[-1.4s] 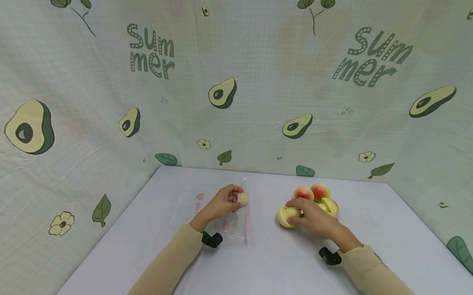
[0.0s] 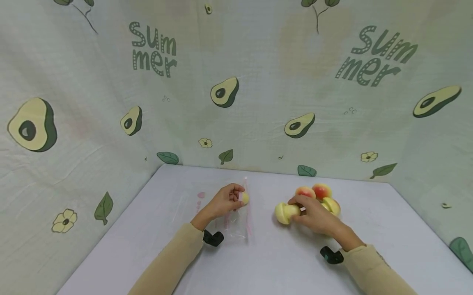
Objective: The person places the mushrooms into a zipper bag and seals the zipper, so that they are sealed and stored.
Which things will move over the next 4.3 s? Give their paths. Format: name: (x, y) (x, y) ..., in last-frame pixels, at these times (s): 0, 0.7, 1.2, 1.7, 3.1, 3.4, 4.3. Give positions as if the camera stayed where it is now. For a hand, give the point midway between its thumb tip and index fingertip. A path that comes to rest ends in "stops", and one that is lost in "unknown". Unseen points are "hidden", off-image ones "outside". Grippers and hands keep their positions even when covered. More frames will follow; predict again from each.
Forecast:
yellow mushroom with red cap: (287, 213) (266, 204) (257, 200) (254, 198) (246, 195) stops
yellow mushroom with red cap: (240, 197) (240, 197) (240, 197) hidden (228, 190) (225, 190) (221, 191)
right hand: (293, 214) (271, 206) (263, 202) (260, 200) (251, 196) stops

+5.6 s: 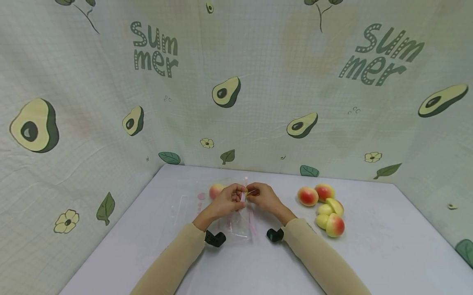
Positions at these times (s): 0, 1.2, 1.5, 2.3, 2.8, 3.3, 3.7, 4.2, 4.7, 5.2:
right hand: (248, 195) (258, 194) (264, 194) (295, 198) (316, 205) (333, 212) (336, 220) (337, 223) (336, 226) (334, 226)

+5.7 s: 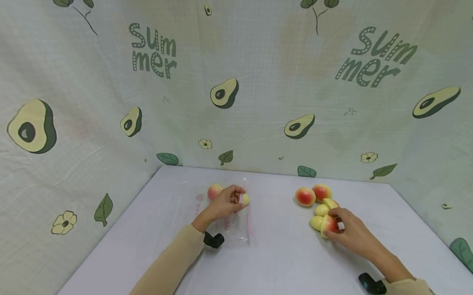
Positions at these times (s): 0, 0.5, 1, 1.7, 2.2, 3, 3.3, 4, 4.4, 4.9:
yellow mushroom with red cap: (325, 225) (324, 225) (314, 219) (289, 209) (275, 203) (264, 201) (263, 200) (257, 199) (255, 199) (252, 199)
right hand: (331, 227) (327, 226) (317, 222) (291, 210) (277, 204) (267, 200) (265, 200) (259, 199) (257, 199) (255, 199)

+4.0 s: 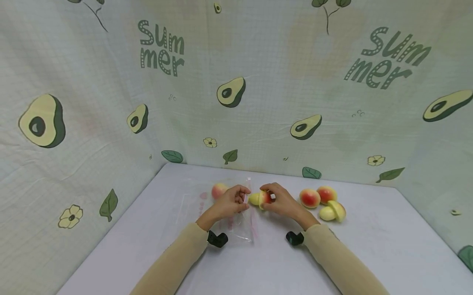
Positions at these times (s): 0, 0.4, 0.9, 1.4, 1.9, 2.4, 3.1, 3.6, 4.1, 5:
yellow mushroom with red cap: (242, 198) hidden hidden hidden hidden hidden hidden (226, 194) (224, 194) (221, 194)
yellow mushroom with red cap: (261, 199) (259, 199) (256, 199) (253, 199) (252, 199) (251, 198) (249, 196) (248, 196) (247, 196) hidden
yellow mushroom with red cap: (221, 193) (220, 192) (219, 192) (218, 191) (218, 192) (217, 192) (215, 191) (213, 191) (211, 191) (208, 191)
right hand: (263, 199) (261, 199) (259, 199) (257, 199) (255, 199) (255, 198) stops

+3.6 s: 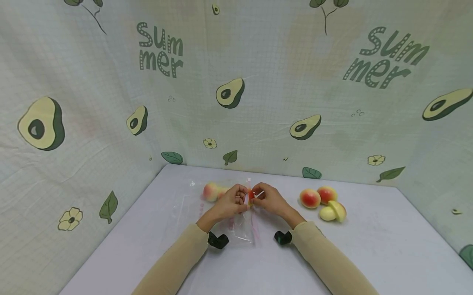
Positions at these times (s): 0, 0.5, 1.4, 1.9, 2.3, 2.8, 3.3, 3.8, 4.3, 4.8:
right hand: (254, 199) (253, 199) (251, 197) (251, 197) (253, 196) (258, 194) (270, 193) (283, 193) (295, 190) (306, 186)

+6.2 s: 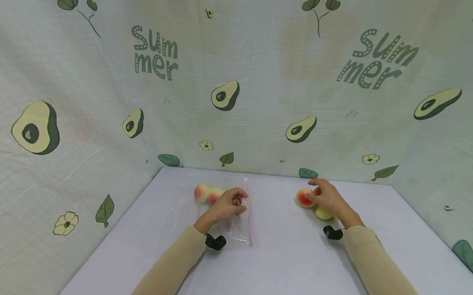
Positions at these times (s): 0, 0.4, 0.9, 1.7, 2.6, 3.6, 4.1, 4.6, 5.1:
yellow mushroom with red cap: (307, 197) (306, 197) (304, 198) (296, 200) (289, 201) (286, 203) (282, 205) (275, 206) (265, 209)
right hand: (311, 190) (309, 194) (305, 194) (297, 198) (290, 200) (287, 203) (284, 206) (277, 206) (267, 210)

